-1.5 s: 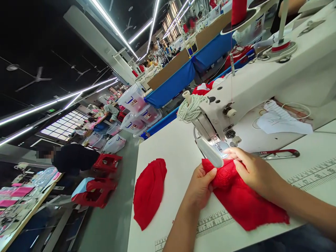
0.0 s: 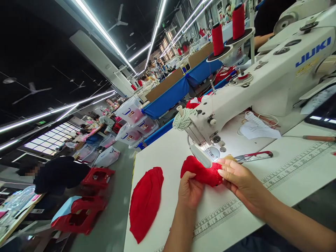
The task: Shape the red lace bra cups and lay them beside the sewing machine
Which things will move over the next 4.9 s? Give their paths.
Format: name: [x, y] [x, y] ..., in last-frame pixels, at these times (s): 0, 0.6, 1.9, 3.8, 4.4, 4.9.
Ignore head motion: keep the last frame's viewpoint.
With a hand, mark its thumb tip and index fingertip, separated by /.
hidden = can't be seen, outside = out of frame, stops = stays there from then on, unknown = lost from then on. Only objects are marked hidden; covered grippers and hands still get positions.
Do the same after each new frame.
red lace bra cup: [202, 172] [205, 171] [218, 174] [241, 200] [239, 204] [224, 188]
left hand: [197, 173]/[194, 160] [201, 166]/[200, 161] [212, 173]/[209, 166] [205, 188]/[211, 179] [201, 180]/[206, 185] [195, 175]/[202, 173]
right hand: [216, 168]/[216, 161] [220, 167]/[219, 160] [235, 178]/[233, 170] [240, 171]/[240, 180] [229, 167]/[235, 179] [228, 163]/[223, 153]

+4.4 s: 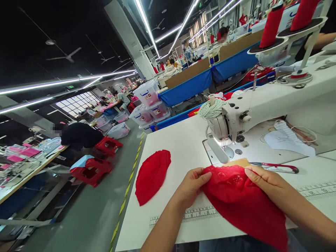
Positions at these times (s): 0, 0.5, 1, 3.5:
red lace bra cup: [244, 203] [231, 185] [234, 181] [188, 144]
red lace bra cup: [153, 176] [153, 176] [153, 176] [226, 201]
left hand: [211, 171]/[212, 177] [205, 165]/[211, 166] [205, 167]/[208, 162] [207, 179]/[198, 193]
right hand: [243, 168]/[244, 181] [242, 164]/[235, 154] [260, 177]/[247, 153] unknown

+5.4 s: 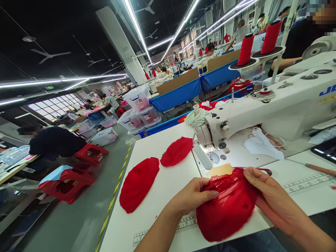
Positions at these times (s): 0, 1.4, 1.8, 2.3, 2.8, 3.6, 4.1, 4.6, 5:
red lace bra cup: [226, 205] [229, 192] [236, 194] [232, 191] [234, 188] [218, 178] [210, 192] [198, 204] [201, 197]
left hand: [225, 195]/[217, 197] [219, 189]/[216, 182] [219, 192]/[219, 188] [210, 167]/[212, 177] [219, 177]/[215, 178] [221, 180]/[227, 184] [204, 179]/[208, 179] [178, 183]/[188, 184] [183, 185]/[186, 181]
right hand: [241, 171]/[241, 174] [236, 168]/[237, 170] [246, 178]/[247, 171] [233, 171]/[239, 182] [238, 170]/[239, 177] unknown

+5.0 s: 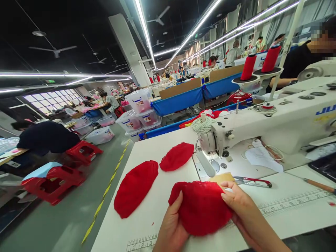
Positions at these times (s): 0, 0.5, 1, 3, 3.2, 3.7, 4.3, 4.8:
red lace bra cup: [201, 206] [207, 197] [206, 194] [176, 160] stops
red lace bra cup: [136, 188] [136, 188] [136, 188] [134, 187] [111, 171] [203, 216] [206, 210] [207, 208]
left hand: [183, 192]/[186, 189] [194, 180]/[194, 178] [195, 180]/[194, 177] [120, 171]/[116, 180] [94, 167]/[93, 175] [197, 215]/[183, 216] [203, 175]/[194, 183] [202, 172]/[195, 182]
right hand: [221, 190]/[219, 189] [224, 189]/[220, 178] [226, 187]/[223, 175] unknown

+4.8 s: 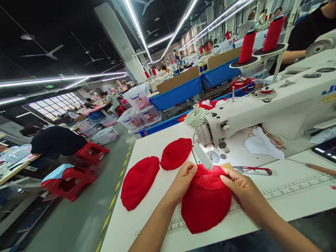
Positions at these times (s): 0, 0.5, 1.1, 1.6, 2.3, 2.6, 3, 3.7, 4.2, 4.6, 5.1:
red lace bra cup: [206, 197] [210, 202] [215, 206] [215, 207] [210, 203] [211, 201] [216, 206] [229, 183] [227, 181] [228, 181] [226, 184]
left hand: [200, 164]/[195, 173] [205, 172]/[195, 186] [208, 195]/[205, 197] [208, 198]/[204, 199] [207, 182]/[207, 183] [209, 184]/[206, 186] [210, 175]/[209, 192] [213, 181]/[210, 175] [211, 169]/[211, 176] [206, 167]/[208, 177] [202, 169]/[204, 181]
right hand: [220, 174]/[210, 169] [222, 172]/[215, 168] [229, 170]/[231, 173] unknown

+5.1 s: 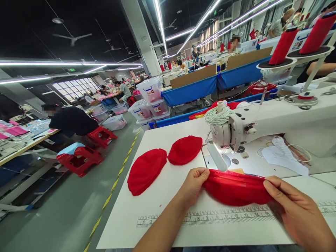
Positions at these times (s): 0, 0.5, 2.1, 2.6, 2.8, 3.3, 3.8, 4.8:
red lace bra cup: [236, 188] [220, 204] [187, 150] stops
red lace bra cup: [147, 171] [147, 171] [147, 171] [145, 169] [139, 169] [209, 197] [240, 203] [251, 199]
left hand: [214, 169]/[213, 181] [214, 184]/[215, 188] [166, 140]/[166, 137] [137, 152]/[141, 154] [121, 153]/[128, 152] [195, 171]/[192, 173] [219, 188]/[217, 184] [237, 180]/[231, 180]
right hand: [264, 184]/[263, 184] [239, 188]/[236, 182] unknown

